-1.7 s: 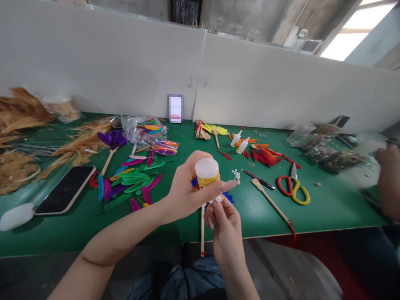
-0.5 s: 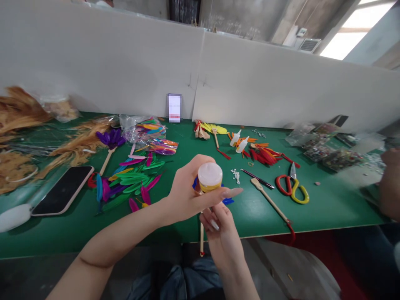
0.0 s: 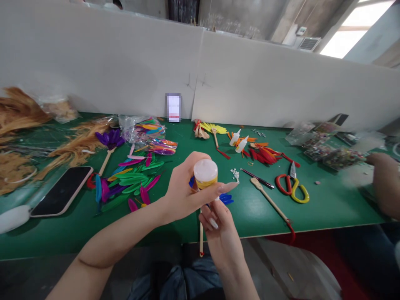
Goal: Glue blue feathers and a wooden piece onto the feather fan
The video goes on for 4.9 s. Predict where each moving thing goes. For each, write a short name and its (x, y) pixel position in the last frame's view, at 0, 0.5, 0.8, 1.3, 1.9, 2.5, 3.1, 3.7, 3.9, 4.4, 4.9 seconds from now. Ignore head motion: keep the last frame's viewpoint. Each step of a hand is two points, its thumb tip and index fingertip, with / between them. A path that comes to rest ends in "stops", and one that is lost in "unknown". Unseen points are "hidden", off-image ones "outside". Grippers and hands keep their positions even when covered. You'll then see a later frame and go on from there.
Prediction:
white glue bottle with yellow label: (206, 177) (205, 176) (206, 177) (203, 174) (199, 172) (203, 172) (201, 172) (205, 174) (200, 174) (130, 136) (180, 155)
left hand: (227, 188)/(212, 172) (226, 188)/(211, 172) (226, 189)/(212, 172) (225, 186)/(209, 170) (220, 180)/(209, 167) (220, 179)/(210, 166) (220, 178)/(209, 167) (221, 180)/(211, 168) (220, 179)/(209, 169) (103, 118)/(133, 119) (175, 151)/(179, 151)
right hand: (213, 193)/(208, 200) (213, 195)/(207, 208) (212, 195)/(209, 211) (215, 193)/(211, 204) (211, 194)/(206, 207) (209, 193)/(207, 208) (210, 194)/(204, 207) (208, 197)/(211, 217) (212, 193)/(209, 205) (216, 191)/(209, 193) (220, 188)/(213, 193)

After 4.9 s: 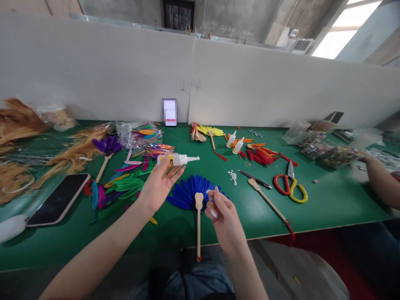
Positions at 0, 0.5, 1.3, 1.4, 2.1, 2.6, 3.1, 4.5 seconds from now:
white glue bottle with yellow label: (174, 160) (180, 160) (182, 162) (182, 163) (183, 162) (183, 162) (182, 160) (207, 192)
left hand: (169, 156)/(173, 156) (183, 165)/(182, 161) (188, 167)/(184, 157) (187, 168)/(181, 155) (188, 199)/(185, 209) (177, 197)/(176, 196) (188, 166)/(182, 160) (215, 196)/(202, 193)
right hand: (213, 191)/(207, 196) (204, 186)/(198, 192) (206, 192)/(202, 193) (206, 194)/(202, 194) (211, 200)/(206, 198) (208, 196)/(204, 194) (217, 208)/(212, 206) (226, 175)/(221, 175)

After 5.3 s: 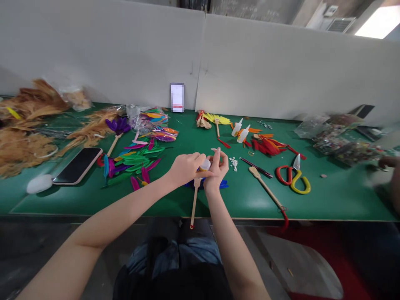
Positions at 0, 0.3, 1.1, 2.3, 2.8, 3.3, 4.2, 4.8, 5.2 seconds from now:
left hand: (215, 176)/(201, 163) (216, 178)/(202, 163) (214, 177)/(198, 164) (207, 172)/(197, 165) (207, 177)/(196, 164) (207, 174)/(194, 165) (207, 172)/(194, 165) stops
right hand: (220, 148)/(215, 153) (220, 147)/(216, 152) (216, 146)/(213, 151) (213, 149)/(210, 154) (212, 147)/(211, 154) (212, 144)/(211, 151) (208, 141)/(208, 149) stops

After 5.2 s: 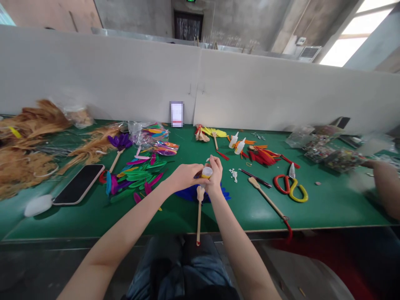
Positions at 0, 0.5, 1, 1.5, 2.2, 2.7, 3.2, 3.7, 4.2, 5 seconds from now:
left hand: (210, 182)/(198, 178) (210, 182)/(199, 177) (209, 182)/(199, 177) (206, 176)/(199, 169) (207, 175)/(200, 169) (207, 180)/(201, 174) stops
right hand: (212, 154)/(212, 163) (212, 155)/(211, 164) (212, 156)/(212, 164) (211, 153)/(211, 160) (222, 160)/(220, 169) (200, 218)/(194, 223) (197, 217)/(191, 222) (197, 217)/(193, 223) stops

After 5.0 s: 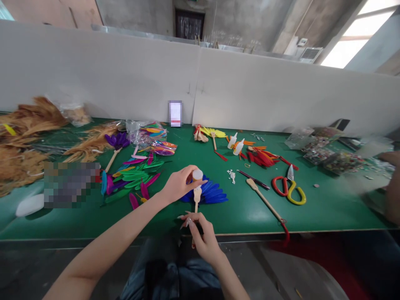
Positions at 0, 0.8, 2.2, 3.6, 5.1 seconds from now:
white glue bottle with yellow label: (198, 178) (195, 178) (203, 179) (203, 180) (179, 181)
left hand: (204, 181)/(198, 174) (203, 182)/(196, 176) (211, 186)/(204, 178) (210, 186)/(204, 179) (177, 175)/(177, 178)

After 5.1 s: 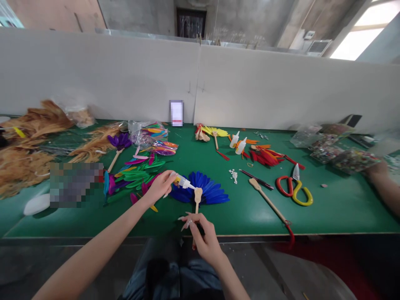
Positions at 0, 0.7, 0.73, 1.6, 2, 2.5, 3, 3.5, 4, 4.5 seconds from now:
white glue bottle with yellow label: (179, 181) (184, 184) (184, 184) (181, 176) (192, 193) (204, 210) (214, 210) (216, 189) (215, 199) (217, 200)
left hand: (178, 175)/(178, 178) (182, 178)/(181, 180) (182, 177)/(181, 180) (172, 175)/(177, 177) (183, 193)/(189, 195) (200, 220)/(202, 222) (196, 231)/(201, 221) (195, 233)/(205, 221) stops
right hand: (191, 222)/(187, 226) (191, 223)/(186, 227) (191, 222)/(186, 227) (198, 221)/(193, 226) (198, 210)/(195, 214) (205, 220)/(201, 223) (217, 219)/(215, 224) (219, 198)/(215, 200) (218, 205)/(213, 209) (219, 206)/(215, 209)

